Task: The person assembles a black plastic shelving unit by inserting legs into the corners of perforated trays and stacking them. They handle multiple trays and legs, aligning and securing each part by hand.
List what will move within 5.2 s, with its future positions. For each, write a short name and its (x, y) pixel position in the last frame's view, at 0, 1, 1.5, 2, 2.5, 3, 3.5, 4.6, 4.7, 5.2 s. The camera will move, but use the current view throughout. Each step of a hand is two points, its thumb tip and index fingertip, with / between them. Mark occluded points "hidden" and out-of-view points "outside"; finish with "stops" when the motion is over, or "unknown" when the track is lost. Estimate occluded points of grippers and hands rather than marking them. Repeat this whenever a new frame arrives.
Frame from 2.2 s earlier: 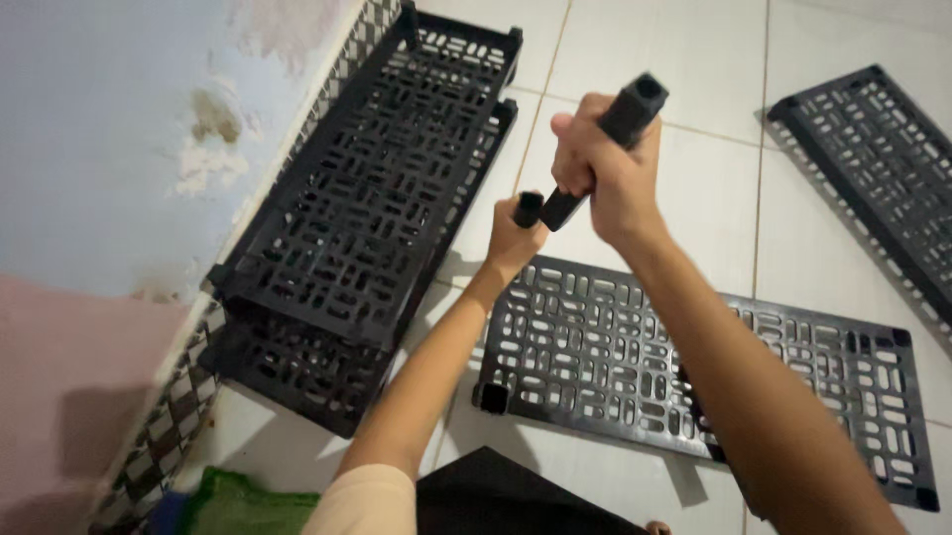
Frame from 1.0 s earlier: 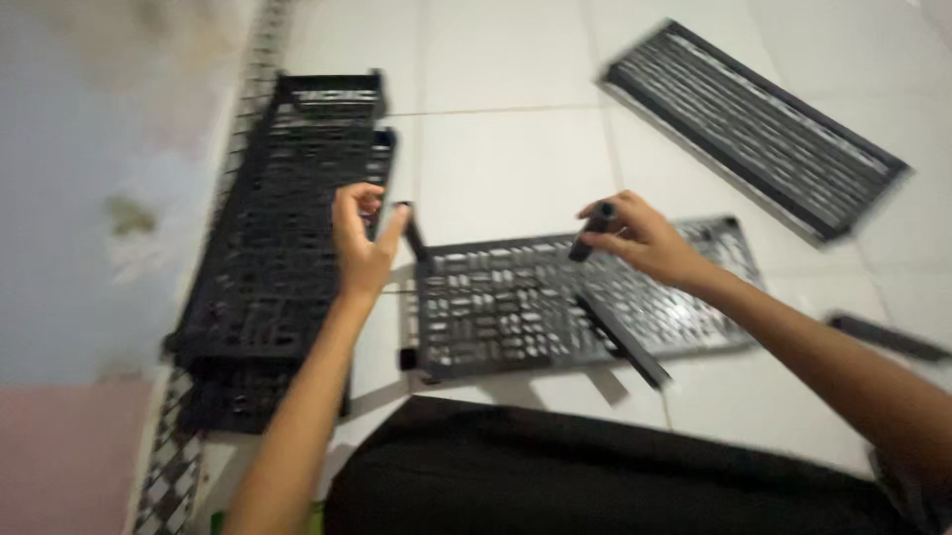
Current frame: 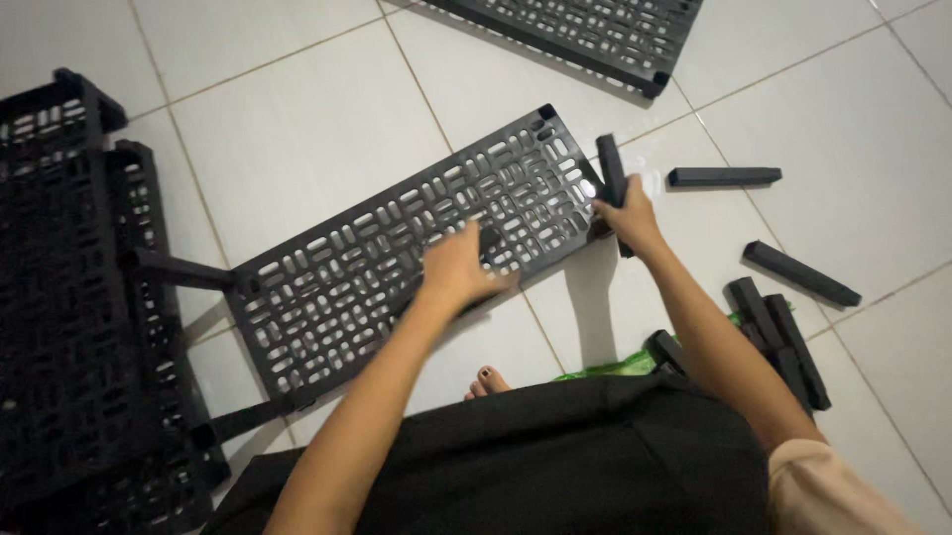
black perforated tray: (416, 253) (334, 195) (333, 203) (331, 195) (334, 188) (342, 190) (346, 185) (340, 221) (341, 219) (317, 186)
black square plastic leg: (181, 272) (195, 131) (180, 124) (157, 113) (153, 90) (150, 83) (143, 62) hidden hidden hidden
black square plastic leg: (241, 421) (149, 234) (151, 233) (144, 227) (130, 209) (126, 213) (121, 208) hidden hidden hidden
black square plastic leg: (488, 245) (478, 235) (528, 265) (538, 226) (548, 231) (547, 234) (556, 239) (294, 321) (297, 324) (259, 321)
black square plastic leg: (614, 190) (564, 235) (646, 173) (632, 219) (720, 166) (567, 164) (667, 168) (461, 267) (448, 278) (426, 271)
left hand: (504, 261)/(472, 227) (487, 199)/(482, 220) (567, 263)/(541, 269) (563, 213)/(550, 227) (570, 223)/(553, 231) (574, 226)/(567, 230) (581, 240)/(567, 246) (322, 303)/(306, 323) (326, 349)/(319, 322) (423, 323)/(426, 208)
right hand: (598, 197)/(623, 189) (567, 253)/(568, 229) (668, 206)/(653, 204) (642, 278)/(650, 225) (751, 158)/(747, 168) (583, 142)/(605, 166) (700, 136)/(694, 173) (479, 226)/(485, 251) (456, 243)/(463, 260) (469, 261)/(473, 240)

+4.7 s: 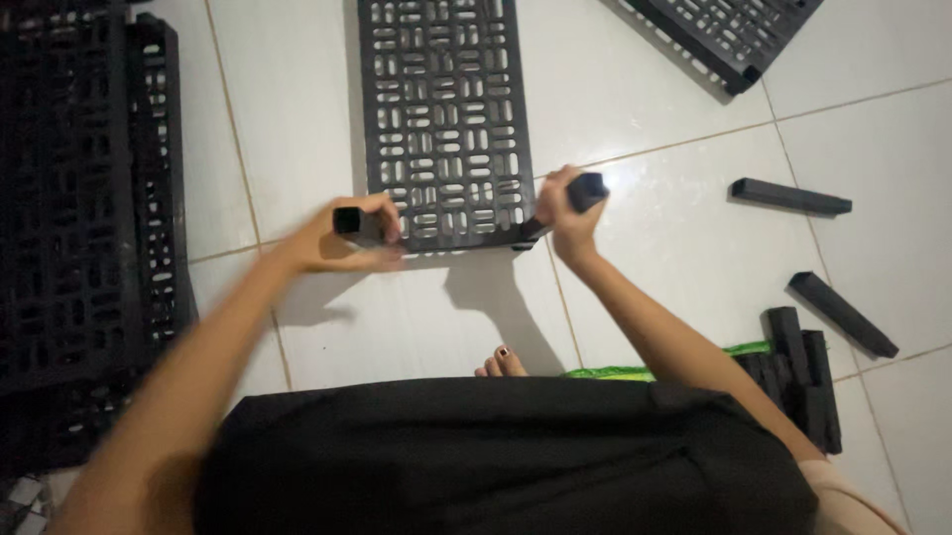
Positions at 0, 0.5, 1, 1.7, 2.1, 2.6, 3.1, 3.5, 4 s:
black perforated tray: (443, 116) (440, 62) (426, 67) (427, 60) (416, 54) (447, 68) (475, 58) (461, 114) (458, 116)
black perforated tray: (721, 33) (721, 33) (721, 33) (721, 33) (721, 33) (721, 33) (721, 33) (721, 33) outside
black square plastic leg: hidden hidden hidden hidden hidden outside outside (192, 17) (256, 66)
black square plastic leg: (360, 227) (347, 212) (338, 222) (351, 220) (349, 232) (368, 203) (412, 203) (614, 243) (706, 204)
black square plastic leg: (559, 210) (540, 195) (532, 210) (537, 198) (542, 198) (547, 198) (581, 182) (688, 126) (734, 12)
black square plastic leg: (936, 47) (936, 47) (733, 148) (654, 176) (663, 199) (687, 241) (711, 251) stops
left hand: (392, 261)/(386, 230) (528, 254)/(551, 122) (568, 199)/(537, 218) (574, 205)/(553, 210) (576, 199)/(558, 203) (474, 208)/(464, 154) (424, 208)/(423, 167) (600, 261)/(603, 201) (592, 225)/(616, 130)
right hand: (556, 174)/(560, 194) (560, 199)/(570, 175) (712, 155)/(734, 133) (650, 145)/(675, 190) (629, 171)/(667, 214) (660, 183)/(673, 190) (570, 194)/(586, 164) (695, 112)/(700, 86) outside

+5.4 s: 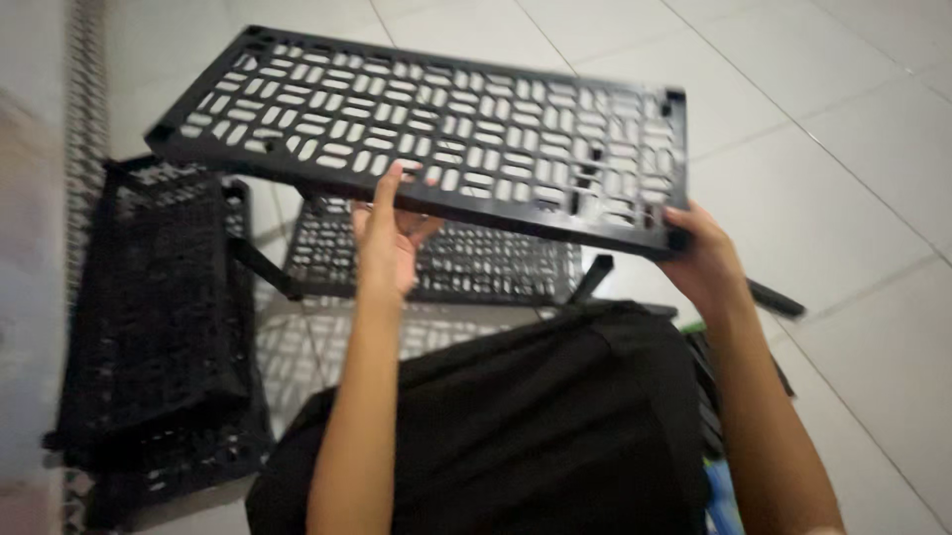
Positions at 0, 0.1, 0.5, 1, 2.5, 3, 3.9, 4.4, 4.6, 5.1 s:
black perforated tray: (431, 137) (437, 139) (389, 154) (408, 163) (466, 213) (464, 195) (465, 195) (469, 195) (470, 193) (489, 182)
black square plastic leg: (262, 267) (262, 267) (262, 267) (262, 267) (262, 267) (251, 318) (256, 326) (262, 322) (266, 322) (323, 318)
black square plastic leg: (589, 282) (589, 282) (594, 279) (598, 277) (596, 302) stops
left hand: (397, 175)/(393, 169) (397, 184)/(391, 175) (405, 208)/(371, 196) (411, 210)/(380, 197) (360, 254)/(358, 261) (233, 269)/(271, 251) (257, 259)/(276, 263) (269, 257)/(284, 266) (275, 256)/(288, 266) (325, 256)/(341, 245)
right hand: (672, 207)/(654, 194) (672, 210)/(649, 198) (607, 279)/(610, 246) (614, 271)/(624, 239) (469, 275)/(407, 223) (475, 260)/(423, 212) (479, 256)/(443, 213) (487, 257)/(452, 211) (494, 251)/(457, 208) (452, 279)/(441, 180)

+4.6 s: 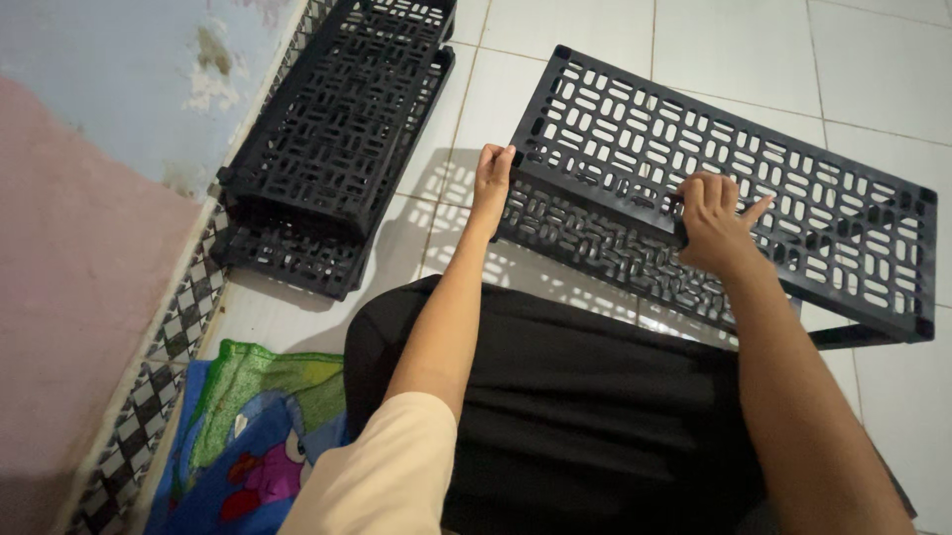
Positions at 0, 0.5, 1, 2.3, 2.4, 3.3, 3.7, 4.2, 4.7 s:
black perforated tray: (617, 256) (617, 256) (617, 256) (706, 247) (697, 232) (684, 216) (672, 221) (675, 219) (658, 217)
black perforated tray: (724, 186) (750, 187) (795, 203) (781, 195) (765, 175) (747, 166) (732, 170) (735, 164) (720, 169)
black square plastic leg: (588, 87) (588, 87) (588, 87) (580, 177) (570, 191) (567, 210) (565, 209) stops
black square plastic leg: (506, 193) (526, 219) (569, 257) (603, 291) (644, 306) (665, 308) (659, 307) (663, 302) (636, 304)
black square plastic leg: (851, 226) (851, 226) (851, 226) (866, 158) (822, 121) hidden hidden hidden hidden
left hand: (509, 149)/(508, 163) (539, 172)/(545, 171) (600, 227)/(593, 230) (560, 195)/(553, 152) (571, 201)/(567, 160) (585, 185)/(586, 177) (580, 178)/(586, 175) (582, 177)/(577, 163) (658, 299)/(655, 278)
right hand: (689, 252)/(684, 195) (649, 252)/(696, 161) (602, 178)/(608, 148) (607, 248)/(639, 169) (624, 267)/(631, 187) (628, 209)/(642, 186) (647, 212)/(670, 186) (637, 267)/(640, 195) (633, 264)/(629, 198)

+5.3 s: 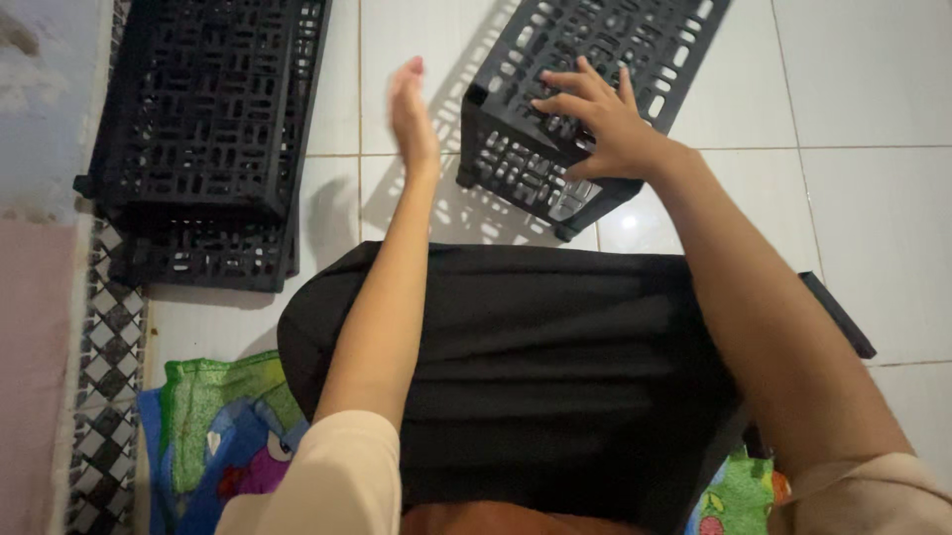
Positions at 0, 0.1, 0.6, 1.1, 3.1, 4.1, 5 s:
black perforated tray: (558, 134) (555, 129) (603, 107) (572, 148) (564, 133) stops
black perforated tray: (598, 59) (590, 61) (696, 60) (627, 36) (686, 94) (587, 28) (591, 13)
black square plastic leg: (470, 141) (473, 152) (594, 232) (720, 237) hidden (730, 195) (730, 195)
black square plastic leg: (599, 210) (604, 207) (733, 225) (781, 134) hidden (766, 68) (766, 68)
black square plastic leg: hidden hidden hidden (402, 36) hidden (387, 71) (387, 71)
left hand: (413, 83)/(420, 65) (457, 85)/(461, 84) (558, 149)/(522, 115) (450, 98)/(420, 80) (386, 80)/(392, 80) (552, 118)/(516, 61) (533, 83)/(500, 29)
right hand: (567, 183)/(535, 112) (573, 183)/(540, 117) (584, 145)/(618, 51) (637, 121)/(671, 29) outside (756, 103)/(775, 65) (767, 122)/(812, 71)

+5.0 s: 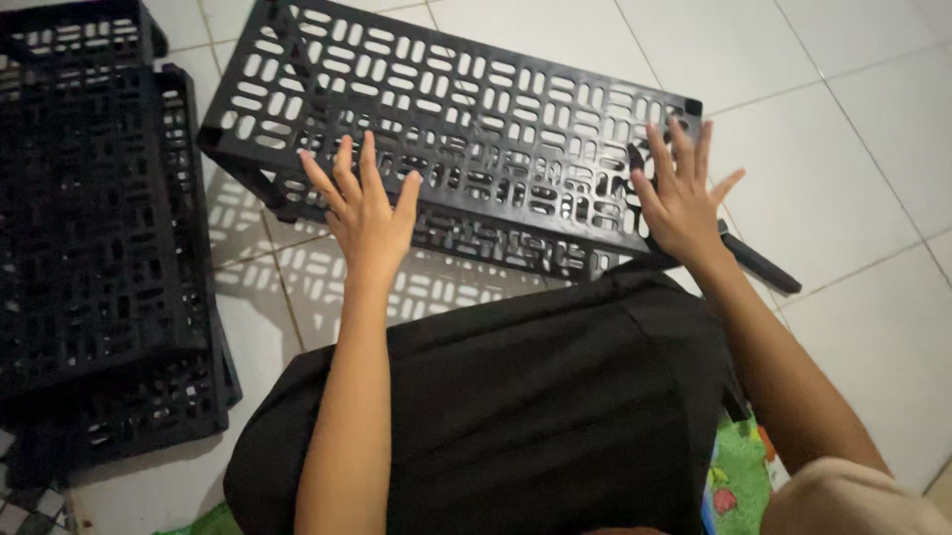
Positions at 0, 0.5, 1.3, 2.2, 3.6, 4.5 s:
black perforated tray: (469, 215) (469, 215) (434, 215) (558, 267) (558, 267) (535, 264)
black perforated tray: (454, 126) (461, 94) (441, 123) (719, 263) (719, 263) (646, 229)
black perforated tray with handles: (82, 208) (82, 208) (82, 208) (82, 208) (7, 168) (77, 88)
black square plastic leg: (640, 267) (640, 267) (625, 250) (790, 255) (790, 255) (756, 252)
black square plastic leg: (643, 160) (643, 160) (630, 114) (747, 145) (747, 145) (712, 130)
black square plastic leg: (297, 59) (297, 59) (287, 76) hidden hidden hidden
black square plastic leg: (250, 178) (250, 178) (244, 208) (359, 295) (359, 295) (344, 305)
left hand: (416, 178)/(367, 133) (417, 172)/(376, 130) (424, 185)/(381, 155) (297, 235)/(205, 209) (106, 342)/(40, 297) (105, 344)/(67, 295)
right hand: (640, 170)/(663, 121) outside (561, 229)/(530, 177) (523, 234)/(513, 202) (535, 167)/(527, 180) (550, 157)/(529, 163)

